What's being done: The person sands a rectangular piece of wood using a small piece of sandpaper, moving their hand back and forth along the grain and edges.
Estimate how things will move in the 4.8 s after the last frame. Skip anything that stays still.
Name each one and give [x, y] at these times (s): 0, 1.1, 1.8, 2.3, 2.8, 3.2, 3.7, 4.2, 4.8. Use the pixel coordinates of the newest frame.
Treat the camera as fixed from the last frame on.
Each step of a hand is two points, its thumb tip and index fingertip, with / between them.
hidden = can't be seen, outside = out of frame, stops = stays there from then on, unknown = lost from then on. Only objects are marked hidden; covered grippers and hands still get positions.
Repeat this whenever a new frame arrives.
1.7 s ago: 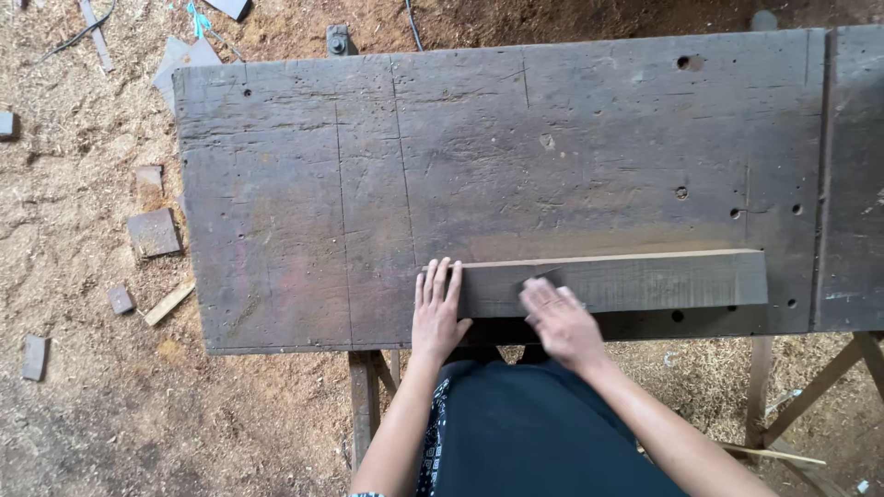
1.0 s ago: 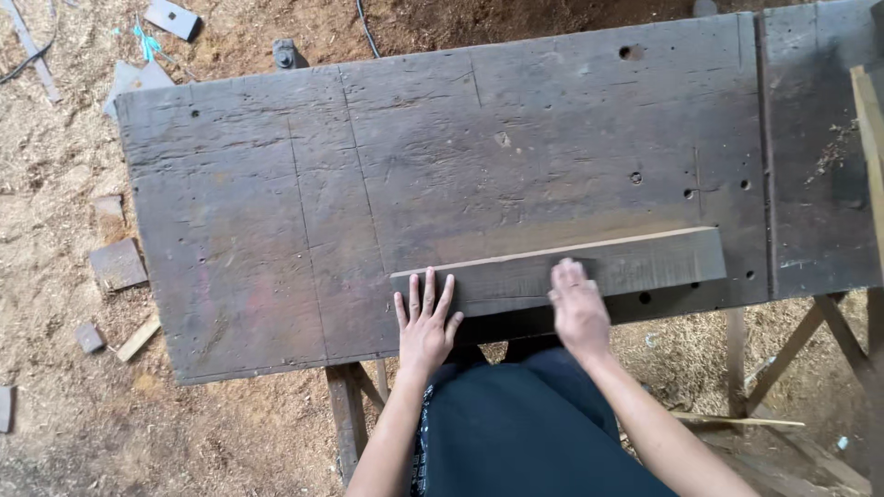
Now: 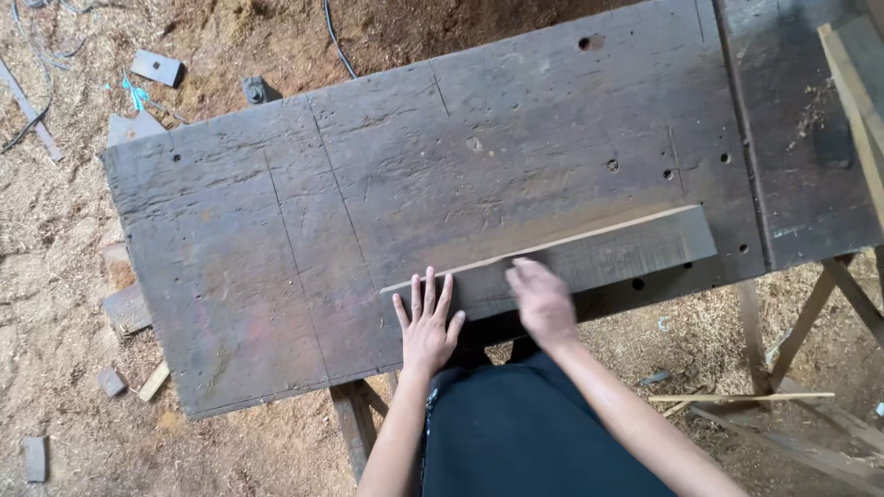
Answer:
rectangular wooden board: [548, 272] [549, 276] [552, 275] [563, 267] [572, 258] [570, 257] [570, 256] [559, 255] [558, 254]
small dark sandpaper piece: [529, 269] [589, 248] [541, 266] [551, 258] [493, 258] [465, 254] [426, 281] [467, 261] [458, 254]
left hand: [463, 315]/[447, 275] [495, 302]/[486, 264] [492, 303]/[484, 264] [463, 294]/[441, 261] [448, 301]/[402, 275] [425, 305]/[395, 283] [420, 308]/[396, 281] [434, 315]/[387, 284] [428, 321]/[391, 270]
right hand: [520, 287]/[518, 266] [574, 271]/[571, 254] [534, 290]/[529, 266] [536, 276]/[531, 256] [484, 284]/[474, 259] [453, 274]/[445, 257] [432, 310]/[413, 294] [472, 298]/[451, 276] [461, 286]/[442, 269]

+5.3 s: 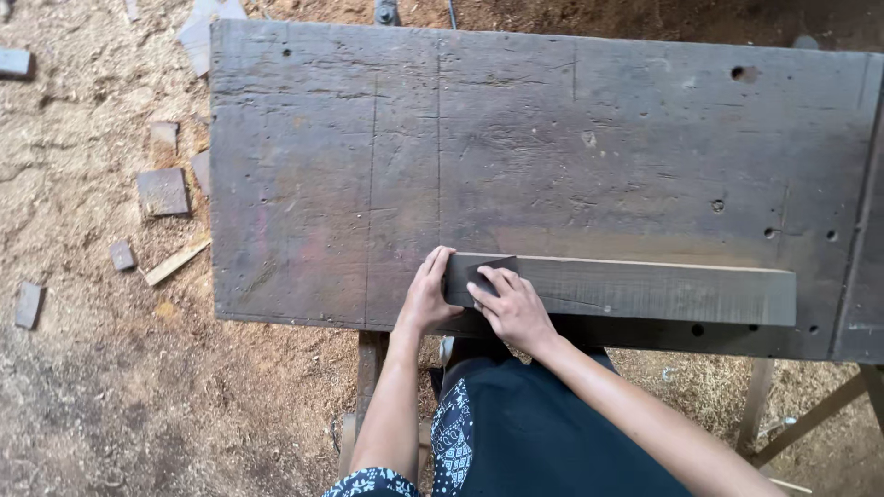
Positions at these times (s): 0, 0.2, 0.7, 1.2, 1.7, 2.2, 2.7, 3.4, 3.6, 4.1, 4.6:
rectangular wooden board: [622, 289] [631, 293] [638, 291] [616, 298] [627, 300] [635, 293] [652, 282] [658, 275] [663, 274] [663, 277] [646, 281]
small dark sandpaper piece: [493, 275] [503, 263] [493, 277] [554, 274] [582, 283] [516, 274] [522, 254] [588, 253] [542, 247] [587, 252] [665, 272]
left hand: [461, 308]/[450, 246] [465, 306]/[457, 250] [466, 302]/[450, 238] [453, 316]/[447, 250] [458, 315]/[454, 252] [460, 305]/[453, 243] [467, 276]/[455, 247] [468, 271]/[480, 248] [479, 268]/[486, 247] [474, 266]/[483, 246] [495, 294]/[505, 239]
right hand: [480, 306]/[473, 284] [481, 294]/[476, 272] [477, 297]/[471, 285] [529, 308]/[525, 283] [548, 308]/[550, 282] [503, 310]/[513, 282] [497, 279]/[502, 258] [555, 266]/[561, 247] [521, 279]/[525, 254] [565, 278]/[570, 252] [619, 282]/[633, 258]

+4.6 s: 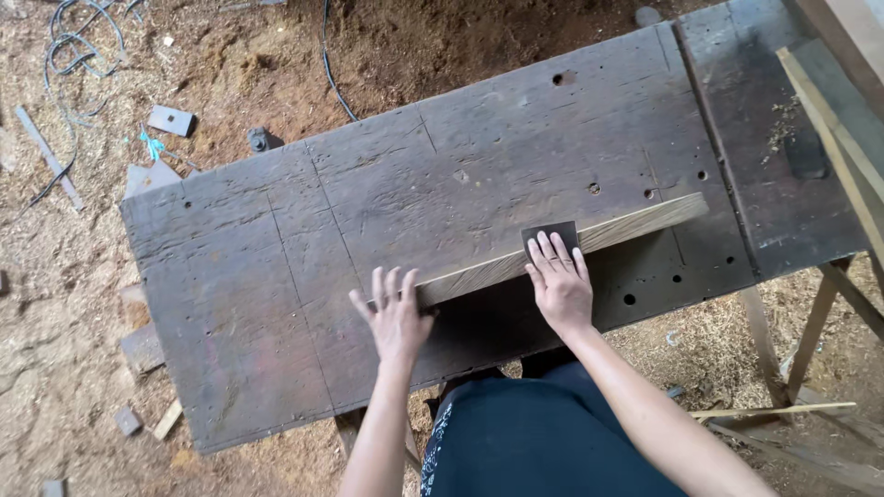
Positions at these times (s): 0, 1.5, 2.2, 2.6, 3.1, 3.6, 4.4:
rectangular wooden board: [541, 255] [522, 277] [518, 277] [509, 272] [513, 263] [511, 258] [502, 295]
small dark sandpaper piece: [550, 242] [580, 247] [569, 250] [599, 232] [589, 225] [600, 203] [581, 261]
left hand: [427, 322]/[411, 272] [474, 313]/[457, 287] [470, 311]/[451, 282] [466, 309]/[444, 269] [473, 307]/[463, 250] [477, 305]/[465, 244] [469, 336]/[464, 276]
right hand: [518, 267]/[519, 242] [563, 276]/[558, 264] [561, 274]/[557, 256] [587, 248]/[584, 238] [574, 247]/[575, 228] [581, 220]/[579, 203] [568, 283]/[566, 259]

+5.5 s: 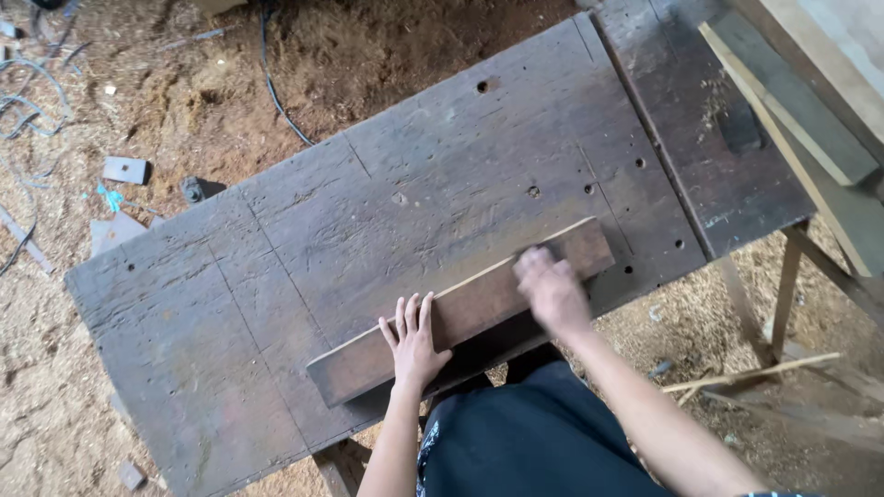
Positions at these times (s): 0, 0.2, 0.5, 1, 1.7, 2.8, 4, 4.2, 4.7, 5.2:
small dark sandpaper piece: [539, 262] [563, 253] [538, 260] [558, 251] [557, 242] [545, 251] [557, 264] [521, 285] [543, 258] [579, 245]
left hand: [447, 354]/[427, 295] [438, 353]/[431, 292] [439, 343]/[435, 287] stops
right hand: [522, 286]/[518, 267] [533, 273]/[536, 250] [522, 283]/[519, 262] [532, 266]/[534, 251] [533, 266]/[534, 248] [537, 265]/[536, 259] [543, 290]/[540, 269] [512, 314]/[508, 291] [532, 281]/[528, 259] [563, 259]/[563, 243]

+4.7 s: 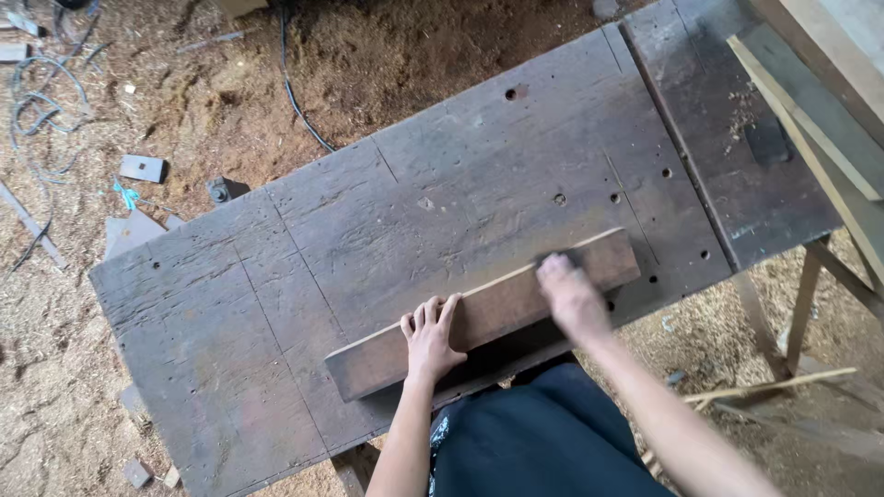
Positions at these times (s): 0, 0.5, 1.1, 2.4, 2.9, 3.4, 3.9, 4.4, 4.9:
rectangular wooden board: [483, 313] [480, 313] [480, 311] [487, 298] [484, 298] [498, 287] [493, 295] [489, 288] [486, 300]
small dark sandpaper piece: [558, 266] [595, 254] [525, 287] [487, 292] [583, 267] [422, 342] [358, 330] [363, 348] [513, 263]
left hand: [463, 357]/[456, 295] [461, 358]/[454, 295] [460, 355]/[454, 292] [424, 357]/[412, 304] [426, 359]/[407, 308] [401, 370]/[363, 351] [357, 388]/[330, 369] [348, 386]/[326, 369] [360, 372]/[328, 368]
right hand: [547, 290]/[543, 267] [579, 268]/[579, 252] [511, 307]/[507, 290] [488, 318]/[477, 299] [556, 294]/[552, 269] [430, 377]/[411, 361] [367, 357]/[349, 342] [375, 380]/[357, 369] [494, 283]/[489, 274]

